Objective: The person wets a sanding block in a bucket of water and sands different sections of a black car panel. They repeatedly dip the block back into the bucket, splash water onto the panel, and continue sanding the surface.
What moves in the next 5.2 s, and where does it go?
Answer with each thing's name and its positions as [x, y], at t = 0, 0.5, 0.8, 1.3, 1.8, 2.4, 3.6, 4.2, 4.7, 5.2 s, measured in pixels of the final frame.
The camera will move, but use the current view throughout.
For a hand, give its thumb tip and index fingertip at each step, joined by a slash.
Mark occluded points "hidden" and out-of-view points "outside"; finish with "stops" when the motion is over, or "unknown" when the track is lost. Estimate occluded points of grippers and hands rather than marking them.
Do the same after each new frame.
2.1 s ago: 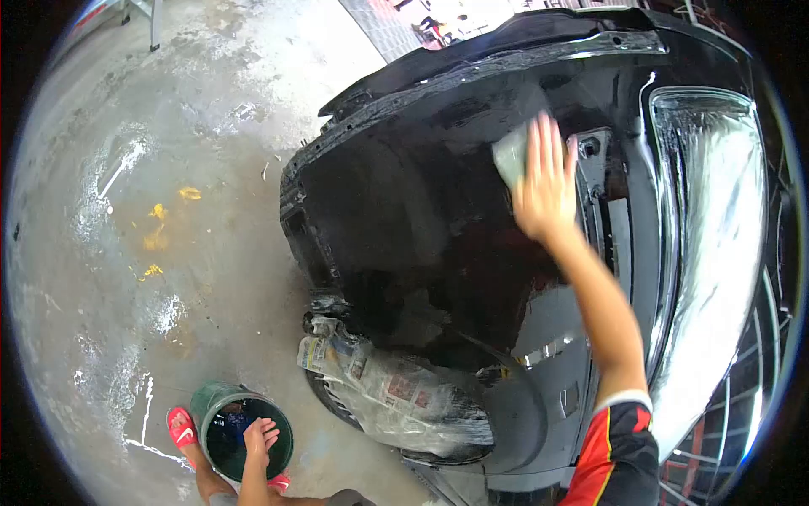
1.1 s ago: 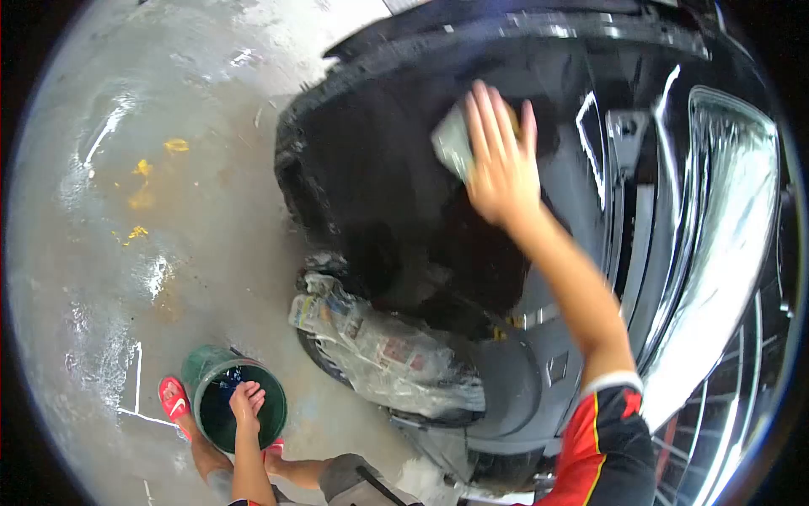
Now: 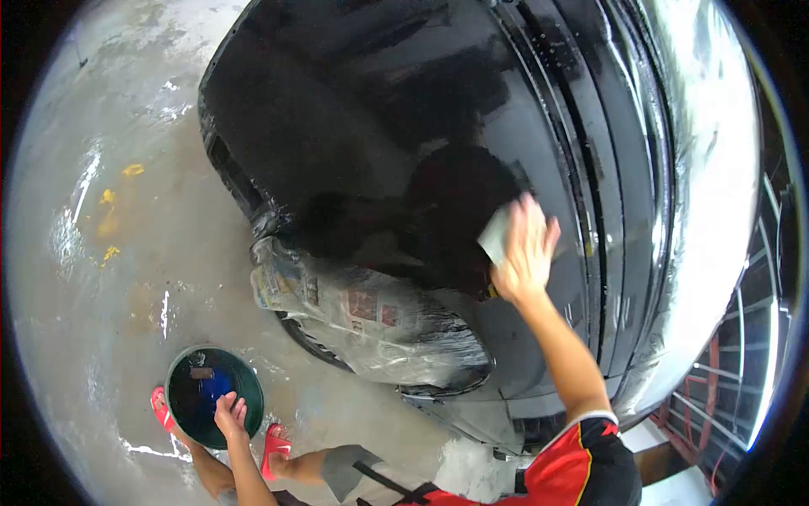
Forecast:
gray and yellow sanding block: [502, 234] [555, 327] [502, 166] [545, 269] [472, 432] [226, 406] hidden hidden [428, 421] [582, 304]
green plastic bucket: [214, 397] [214, 397] [214, 397] [214, 397] [214, 397] [213, 398] [306, 438] [335, 480] [359, 486] [359, 486]
left hand: [218, 391]/[227, 390] [234, 401]/[242, 397] [262, 408]/[267, 405] [298, 363]/[295, 358] [153, 444]/[154, 432] [173, 391]/[164, 368] [329, 454]/[335, 449] [314, 449]/[327, 440] [427, 406]/[416, 411] [620, 304]/[618, 308]
right hand: [499, 245]/[518, 199] [547, 325]/[565, 295] [501, 179]/[525, 135] [542, 276]/[562, 244] [469, 435]/[467, 424] [231, 405]/[232, 402] [276, 444]/[275, 440] [286, 471]/[283, 474] [447, 428]/[439, 418] [580, 285]/[587, 318]

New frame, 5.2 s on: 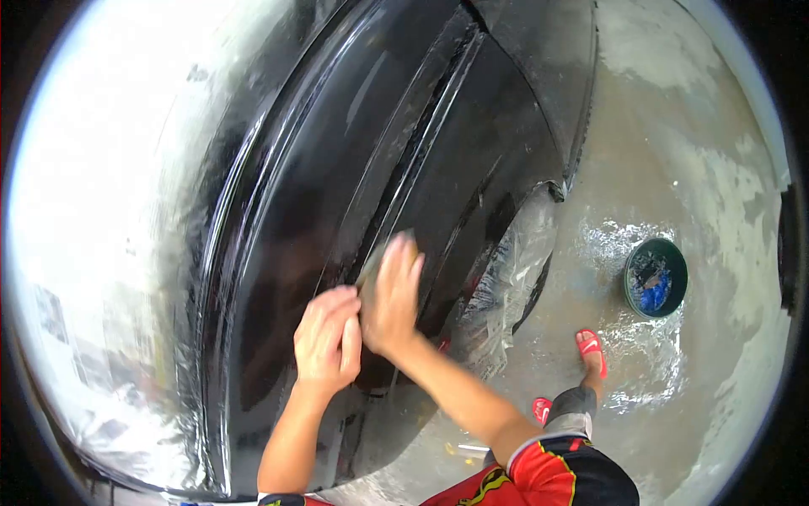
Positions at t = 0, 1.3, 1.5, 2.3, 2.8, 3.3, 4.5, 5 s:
gray and yellow sanding block: [380, 266] [466, 119] [479, 87] [478, 74] [470, 134] [463, 204] [549, 152] [557, 165]
left hand: [349, 313]/[356, 301] [404, 292]/[408, 265] [398, 299]/[404, 273] [394, 309]/[397, 286] [389, 307]/[388, 289] [392, 312]/[388, 288] [385, 314]/[391, 286] [383, 323]/[383, 293]
right hand: [362, 288]/[393, 240] [460, 130]/[482, 91] [474, 103]/[490, 62] [470, 96]/[487, 50] [459, 145]/[489, 122] [451, 212]/[486, 187] [542, 150]/[557, 156] [557, 158]/[563, 168]

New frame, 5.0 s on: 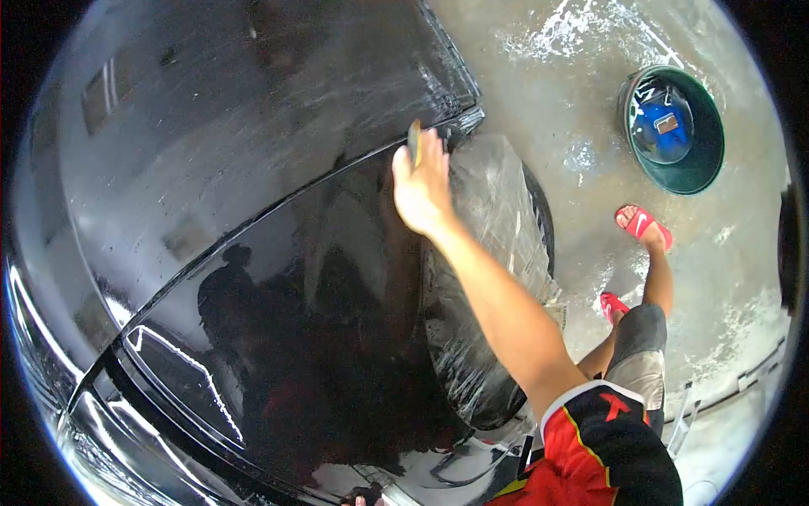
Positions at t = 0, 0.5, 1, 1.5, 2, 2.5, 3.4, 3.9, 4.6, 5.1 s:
gray and yellow sanding block: [415, 144] [444, 116] [434, 463] [473, 462] [408, 474] [324, 395] [406, 144] [442, 139] [649, 132] [667, 148]
left hand: outside/[381, 500] outside/[375, 499] outside/[375, 503] outside/[367, 501] outside/[370, 505] outside/[373, 502] outside/[373, 499] outside/[372, 497] [396, 489]/[370, 481] [395, 493]/[373, 482]
right hand: [402, 146]/[429, 128] [430, 117]/[451, 111] [431, 460]/[427, 441] [457, 471]/[473, 443] [407, 486]/[396, 462] [319, 420]/[318, 369] [391, 154]/[417, 128] [426, 133]/[450, 125] [661, 136]/[655, 127] [661, 136]/[664, 141]

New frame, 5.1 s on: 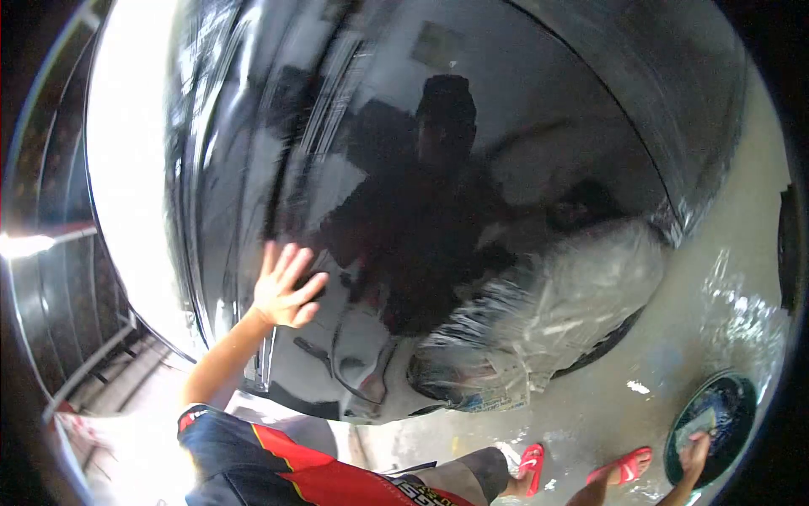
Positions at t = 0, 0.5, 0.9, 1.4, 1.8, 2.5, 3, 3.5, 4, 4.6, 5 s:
gray and yellow sanding block: [690, 440] [206, 101] [202, 187] outside outside outside [224, 148] [245, 287] [243, 355] [240, 358] [247, 382]
left hand: [316, 300]/[324, 272] [247, 263]/[231, 228] [196, 316]/[189, 301] [249, 390]/[251, 391] [272, 377]/[282, 375] [312, 408]/[330, 413] [339, 466]/[358, 472] [347, 484]/[369, 493] [382, 470]/[401, 469] [383, 486]/[403, 489] [383, 493]/[403, 493]
right hand: [699, 430]/[695, 435] [194, 100]/[216, 98] [210, 204]/[194, 169] [230, 10]/outside [240, 10]/outside outside [230, 163]/[216, 115] [247, 275]/[240, 266] [246, 347]/[235, 346] [240, 350]/[229, 349] [246, 375]/[239, 376]

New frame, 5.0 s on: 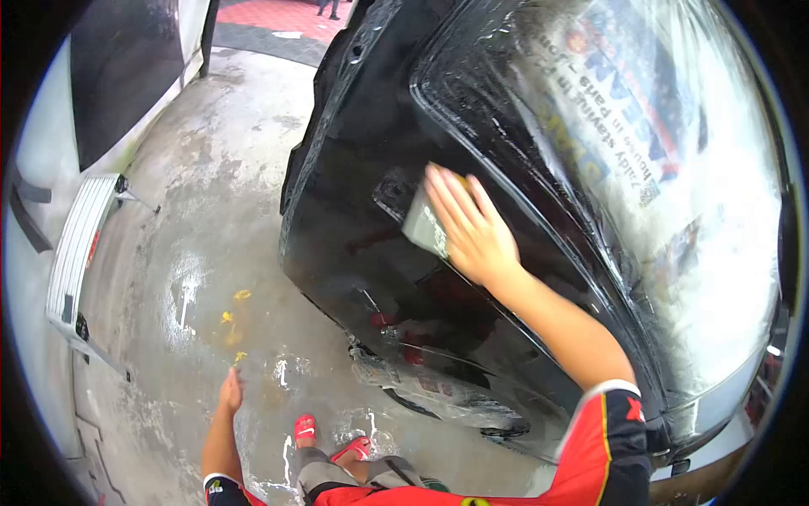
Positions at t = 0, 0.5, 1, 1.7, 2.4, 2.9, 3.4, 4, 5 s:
gray and yellow sanding block: [432, 218] [449, 238] [598, 419] [405, 498] [533, 418] [564, 346] [588, 356] [415, 178] [340, 103]
left hand: [232, 366]/[240, 370] [165, 409]/[174, 407] [163, 455]/[175, 454] [378, 501]/[377, 501] [499, 397]/[512, 391] [281, 401]/[282, 395] [236, 464]/[231, 457] [256, 473]/[256, 477] [248, 474]/[256, 481]
right hand: [454, 226]/[436, 177] [472, 255]/[449, 207] [587, 430]/[603, 410] [405, 501]/[405, 501] [541, 418]/[532, 411] [570, 355]/[578, 326] [591, 361]/[597, 337] [437, 188]/[424, 136] [355, 106]/[347, 59]

